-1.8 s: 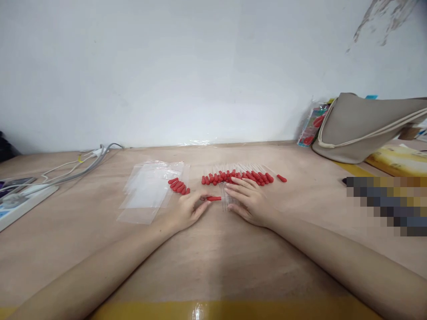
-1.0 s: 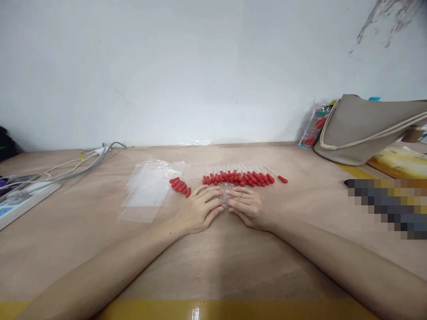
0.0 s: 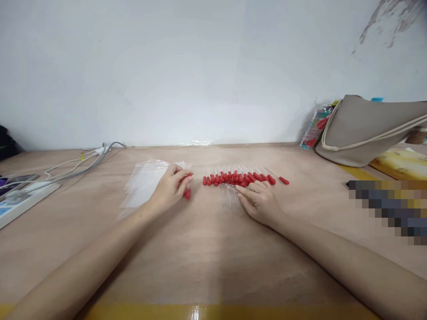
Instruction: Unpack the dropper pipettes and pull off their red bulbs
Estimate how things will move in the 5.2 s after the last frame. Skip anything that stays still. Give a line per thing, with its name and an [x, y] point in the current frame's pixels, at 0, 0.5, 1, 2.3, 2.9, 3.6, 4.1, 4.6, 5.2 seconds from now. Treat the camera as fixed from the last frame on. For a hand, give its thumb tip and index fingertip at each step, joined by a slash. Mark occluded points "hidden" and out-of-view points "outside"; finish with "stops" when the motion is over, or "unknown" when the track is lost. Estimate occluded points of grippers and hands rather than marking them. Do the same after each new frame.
red pipette bulb: [187, 179] [170, 176] hidden hidden hidden hidden hidden hidden hidden
clear glass pipette tube: [232, 187] [233, 196] hidden hidden hidden hidden hidden hidden hidden
red pipette bulb: hidden hidden hidden [217, 204] [221, 209] [197, 191] [168, 175] hidden hidden
clear glass pipette tube: hidden hidden hidden [229, 204] [227, 209] [234, 189] [241, 194] hidden hidden
left hand: [188, 178]/[191, 177] [180, 178]/[176, 175] [202, 184]/[201, 180] [211, 208]/[216, 202] [222, 212]/[223, 212] [200, 192]/[200, 197] [177, 175]/[175, 174] [184, 175]/[180, 178] [201, 179]/[198, 183]
right hand: [243, 195]/[237, 189] [235, 198]/[232, 194] [230, 211]/[231, 192] [234, 206]/[230, 200] [233, 211]/[227, 209] [245, 197]/[239, 191] [248, 198]/[243, 196] [232, 206]/[237, 200] [240, 196]/[239, 194]

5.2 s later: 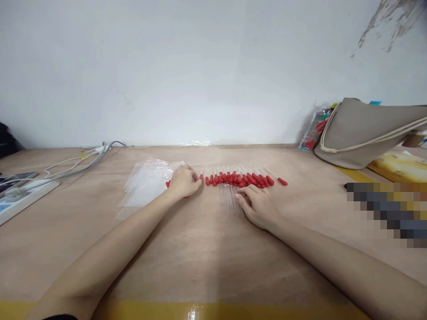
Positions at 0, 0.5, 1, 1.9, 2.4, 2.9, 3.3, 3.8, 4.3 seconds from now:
red pipette bulb: [201, 178] [208, 201] [217, 208] [217, 216] [194, 193] [166, 178] hidden hidden hidden
clear glass pipette tube: hidden [222, 189] [228, 208] [224, 215] [235, 196] [243, 193] hidden hidden hidden
red pipette bulb: hidden hidden hidden hidden hidden hidden hidden [197, 177] [215, 209]
clear glass pipette tube: hidden hidden hidden hidden hidden hidden hidden [209, 170] [228, 209]
left hand: [200, 178]/[197, 182] [202, 205]/[206, 204] [211, 213]/[217, 205] [217, 216]/[219, 220] [194, 193]/[197, 194] [175, 178]/[173, 173] [207, 185]/[202, 182] [194, 181]/[193, 180] [207, 210]/[211, 206]
right hand: [238, 195]/[237, 194] [236, 204]/[233, 184] [232, 211]/[226, 206] [232, 219]/[225, 215] [244, 199]/[239, 194] [251, 199]/[244, 195] [243, 200]/[239, 195] [244, 194]/[244, 188] [234, 215]/[227, 203]

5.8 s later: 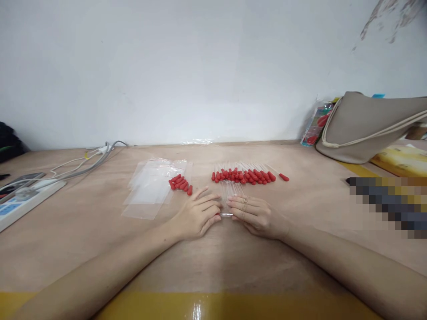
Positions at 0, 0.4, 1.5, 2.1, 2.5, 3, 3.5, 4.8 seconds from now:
red pipette bulb: [219, 216] [183, 178] hidden hidden hidden hidden hidden hidden
clear glass pipette tube: [228, 215] [243, 183] hidden hidden hidden hidden hidden hidden
red pipette bulb: hidden hidden hidden [216, 167] [203, 193] [214, 203] [219, 210] [169, 169]
clear glass pipette tube: hidden hidden hidden hidden [220, 191] [226, 203] [226, 210] [243, 182]
left hand: [217, 216]/[219, 217] [183, 179]/[186, 178] [212, 178]/[210, 175] [220, 166]/[218, 157] [197, 198]/[198, 186] [206, 207]/[209, 201] [221, 213]/[220, 211] [177, 169]/[174, 168]
right hand: [238, 218]/[228, 212] [252, 188]/[248, 186] [243, 197]/[244, 194] [248, 188]/[247, 191] [246, 192]/[244, 178] [232, 207]/[225, 199] [231, 212]/[224, 209] [254, 189]/[249, 188]

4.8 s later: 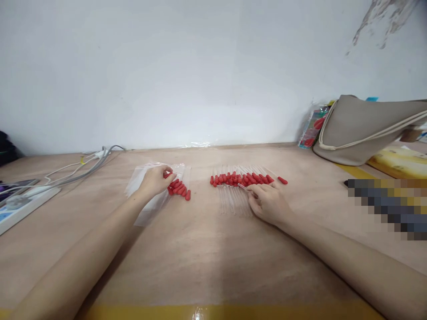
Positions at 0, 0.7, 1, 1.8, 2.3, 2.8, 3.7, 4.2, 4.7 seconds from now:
red pipette bulb: [212, 180] [212, 180] [213, 180] [205, 189] [215, 204] [224, 215] [203, 200] [180, 172] [178, 182]
clear glass pipette tube: hidden hidden hidden [215, 177] [230, 200] [230, 214] [237, 196] [241, 193] hidden
left hand: [175, 174]/[172, 173] [200, 177]/[198, 178] [220, 184]/[220, 179] [203, 196]/[204, 192] [207, 209]/[213, 206] [223, 218]/[228, 213] [205, 201]/[207, 206] [180, 175]/[182, 166] [186, 182]/[184, 183]
right hand: [253, 194]/[248, 192] [234, 211]/[236, 201] [235, 213]/[235, 200] [243, 200]/[241, 197] [244, 199]/[239, 191] [231, 216]/[230, 215] [247, 201]/[240, 196] [247, 197]/[242, 196] [236, 211]/[235, 201]

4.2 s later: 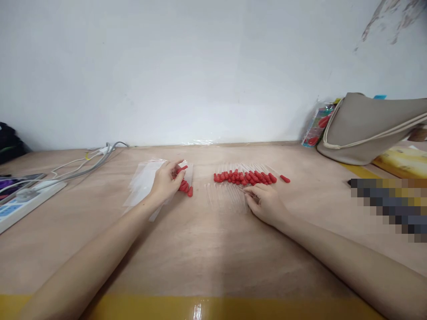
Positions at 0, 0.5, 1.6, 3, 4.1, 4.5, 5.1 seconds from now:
red pipette bulb: [182, 168] [180, 179] hidden hidden hidden hidden hidden
red pipette bulb: hidden hidden [204, 174] [229, 204] [208, 190] [180, 169] [184, 180]
clear glass pipette tube: hidden hidden hidden [234, 203] [237, 194] [240, 187] hidden
left hand: [183, 171]/[184, 162] [188, 178]/[186, 179] [205, 178]/[205, 178] [229, 207]/[233, 200] [208, 191]/[210, 189] [181, 172]/[185, 171] [193, 182]/[188, 181]
right hand: [249, 194]/[244, 193] [237, 208]/[236, 198] [245, 197]/[241, 198] [238, 207]/[233, 203] [247, 199]/[243, 195] [248, 191]/[243, 190] [234, 212]/[233, 196]

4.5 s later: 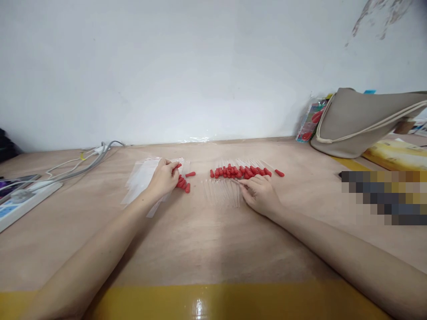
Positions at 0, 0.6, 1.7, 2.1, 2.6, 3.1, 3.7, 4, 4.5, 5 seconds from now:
red pipette bulb: [177, 166] [181, 177] hidden hidden hidden hidden hidden hidden hidden hidden
red pipette bulb: hidden hidden [208, 165] [212, 194] [218, 193] [223, 197] [218, 201] [200, 186] [185, 173] hidden
clear glass pipette tube: hidden hidden hidden [227, 191] [228, 193] [229, 197] [227, 201] [237, 184] [237, 185] hidden
left hand: [178, 169]/[182, 168] [190, 178]/[185, 178] [209, 169]/[211, 168] [204, 200]/[211, 196] [219, 201]/[225, 191] [223, 198]/[224, 199] [219, 202]/[221, 203] [198, 186]/[202, 185] [188, 174]/[187, 172] [213, 179]/[209, 176]
right hand: [243, 186]/[239, 185] [230, 206]/[229, 191] [243, 191]/[240, 185] [237, 198]/[232, 181] [233, 196]/[228, 194] [234, 198]/[226, 197] [238, 202]/[228, 201] [247, 187]/[241, 182] [241, 188]/[236, 187] [230, 204]/[230, 188]

